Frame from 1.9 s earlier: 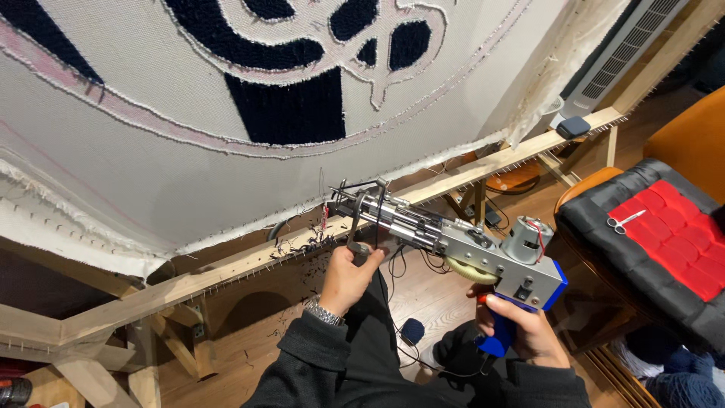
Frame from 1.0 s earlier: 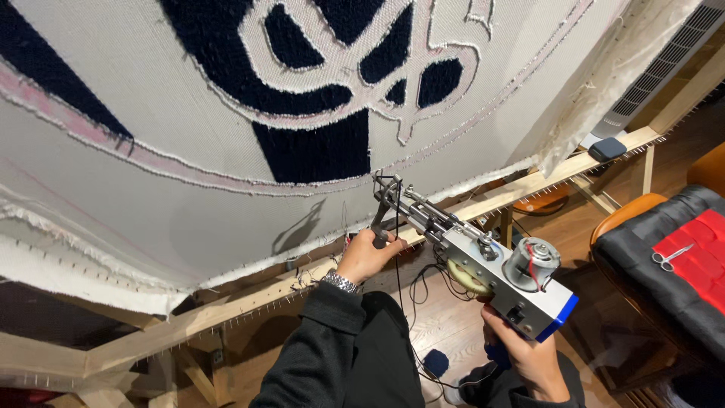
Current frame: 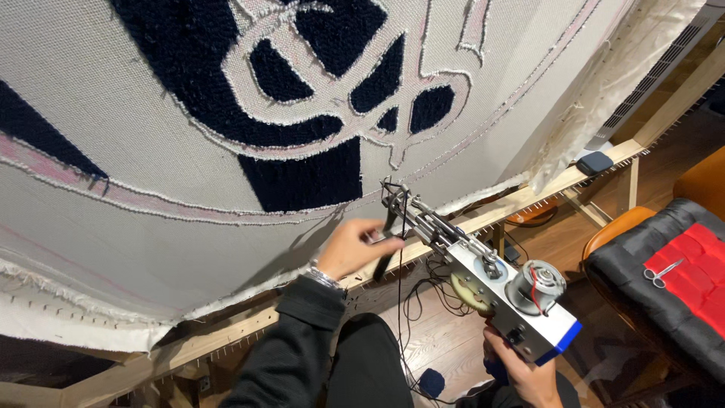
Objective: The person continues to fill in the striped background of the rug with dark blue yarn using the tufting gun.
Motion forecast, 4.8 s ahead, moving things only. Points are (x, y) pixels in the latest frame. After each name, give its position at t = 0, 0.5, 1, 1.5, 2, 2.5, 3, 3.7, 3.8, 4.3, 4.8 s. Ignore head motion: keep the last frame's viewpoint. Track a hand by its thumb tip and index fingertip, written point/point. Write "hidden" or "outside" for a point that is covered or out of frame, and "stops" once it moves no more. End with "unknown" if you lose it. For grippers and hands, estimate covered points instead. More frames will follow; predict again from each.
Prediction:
silver and blue tufting gun: (485, 279) (498, 283) (504, 289) (503, 290) (503, 290) (502, 291) (489, 270) (473, 249) (472, 248) (470, 245) (448, 227)
left hand: (403, 247)/(393, 230) (357, 176)/(356, 175) (353, 171)/(351, 171) (358, 173)/(356, 172) (362, 190)/(350, 187) (353, 186)/(353, 187) (400, 248)/(404, 252) (398, 253)/(384, 260) (398, 253)/(384, 257) (395, 251)/(382, 256) (386, 229)/(374, 236)
right hand: (489, 336)/(493, 334) (502, 342)/(509, 335) (507, 349)/(514, 334) (505, 350)/(513, 335) (506, 351)/(514, 337) (506, 353)/(513, 338) (497, 331)/(498, 336) (484, 305)/(478, 292) (483, 304)/(488, 299) (479, 300)/(482, 294) (461, 279)/(468, 272)

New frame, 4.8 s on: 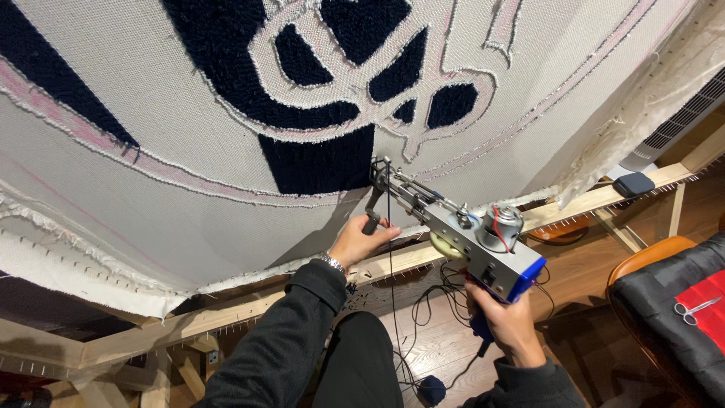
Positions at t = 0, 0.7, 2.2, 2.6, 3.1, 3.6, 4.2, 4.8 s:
silver and blue tufting gun: (462, 233) (463, 225) (457, 216) (451, 219) (435, 230) (440, 222) (434, 213) (436, 207)
left hand: (399, 228)/(386, 234) (400, 221)/(384, 212) (378, 203)/(340, 211) (369, 198)/(348, 212) (344, 194)/(339, 200) (342, 186)/(337, 191) (343, 181)/(333, 186) (341, 174)/(328, 179)
right hand: (470, 287)/(479, 281) (471, 281)/(474, 277) (466, 272)/(469, 264) (456, 278)/(459, 256) (436, 300)/(440, 303) (444, 293)/(448, 293) (436, 282)/(448, 262) (433, 276)/(441, 258)

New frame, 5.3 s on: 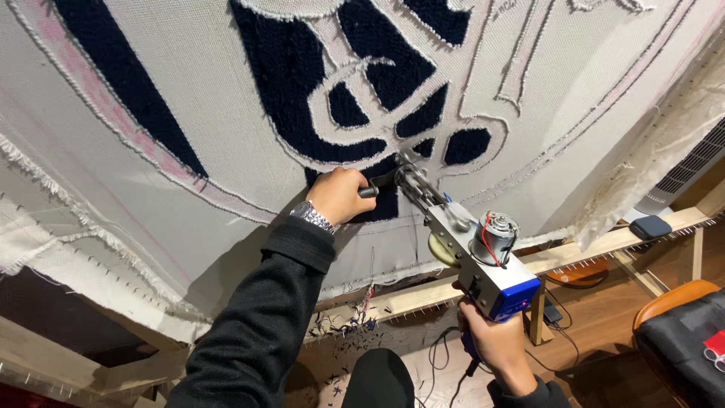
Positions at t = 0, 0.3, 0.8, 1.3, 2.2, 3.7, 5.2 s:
silver and blue tufting gun: (463, 236) (465, 232) (469, 235) (507, 257) (531, 304) (486, 309) (442, 294)
left hand: (370, 200)/(360, 206) (369, 196)/(359, 200) (374, 198)/(362, 202) (433, 236)/(425, 236) (450, 276)/(451, 283) (420, 292)/(400, 301) (368, 243)/(359, 256)
right hand: (463, 306)/(469, 294) (465, 300)/(469, 278) (469, 304)/(478, 281) (509, 330)/(509, 330) (538, 388)/(518, 348) (497, 378)/(490, 361) (436, 350)/(441, 347)

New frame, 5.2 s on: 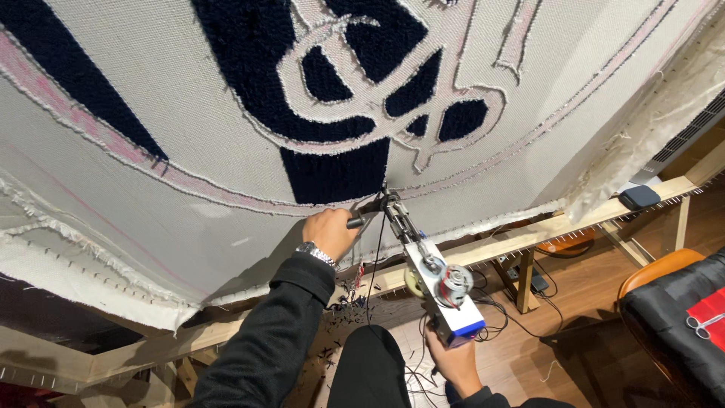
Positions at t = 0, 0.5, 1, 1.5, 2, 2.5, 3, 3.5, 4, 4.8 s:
silver and blue tufting gun: (433, 272) (440, 269) (441, 264) (442, 258) (445, 249) (467, 257) (497, 288) (519, 318) (501, 336) (486, 329)
left hand: (355, 222)/(346, 236) (357, 226)/(346, 231) (357, 223)/(348, 229) (358, 218)/(347, 226) (357, 224)/(349, 228) (400, 249)/(401, 241) (419, 274)/(418, 285) (426, 293)/(418, 304) (414, 317)/(402, 331) (395, 311)/(385, 327)
right hand: (426, 328)/(431, 324) (436, 329)/(441, 329) (441, 324)/(448, 316) (444, 319)/(451, 309) (457, 311)/(467, 301) (471, 324)/(470, 318) (509, 367)/(502, 338) (528, 399)/(511, 371) (511, 401)/outside (491, 376)/(491, 366)

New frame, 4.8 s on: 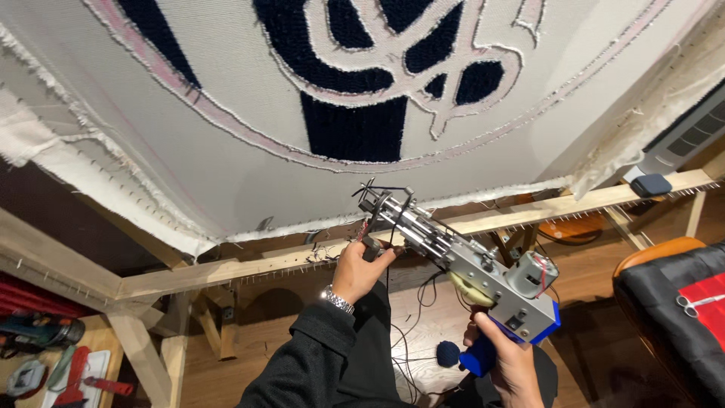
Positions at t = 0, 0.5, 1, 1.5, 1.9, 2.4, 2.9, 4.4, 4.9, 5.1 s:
silver and blue tufting gun: (478, 272) (472, 267) (472, 267) (472, 275) (480, 267) (480, 249) (475, 241) (446, 235) (447, 229) (449, 224)
left hand: (396, 249)/(385, 262) (383, 252)/(372, 265) (382, 260)/(368, 268) (396, 261)/(360, 267) (412, 249)/(399, 245) (422, 216)/(410, 225) (418, 213)/(399, 222) (388, 181)/(366, 190) (386, 176)/(364, 186) (386, 176)/(365, 184)
right hand: (478, 315)/(479, 308) (519, 311)/(484, 303) (513, 315)/(477, 303) (479, 328)/(474, 307) (473, 318)/(471, 313) (479, 297)/(501, 280) (475, 290)/(484, 284) (436, 288)/(445, 279) (439, 285)/(448, 275) (440, 282)/(445, 293)

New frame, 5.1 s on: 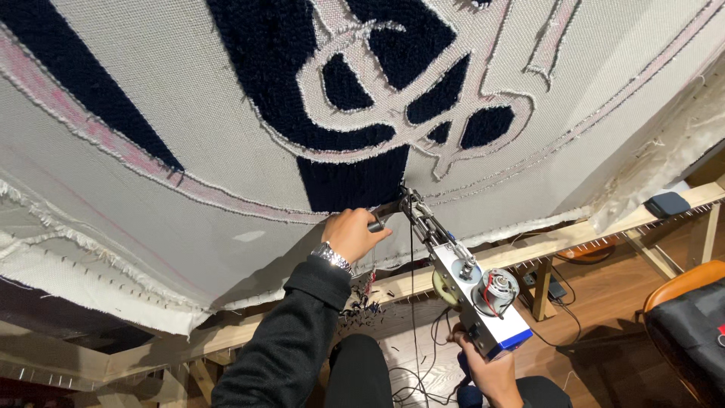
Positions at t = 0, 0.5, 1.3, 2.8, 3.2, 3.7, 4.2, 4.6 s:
silver and blue tufting gun: (464, 279) (470, 272) (476, 261) (488, 233) (509, 244) (566, 285) (548, 294) (540, 294)
left hand: (392, 231)/(369, 242) (394, 228)/(365, 241) (394, 214)/(366, 229) (400, 191)/(375, 206) (431, 227)/(424, 221) (472, 265)/(466, 269) (462, 276)/(447, 286) (458, 281)/(453, 275)
right hand: (460, 341)/(466, 354) (470, 335)/(480, 321) (477, 328)/(487, 314) (487, 306)/(498, 283) (512, 316)/(513, 308) (561, 366)/(564, 373) (546, 371)/(547, 363) (538, 371)/(528, 342)

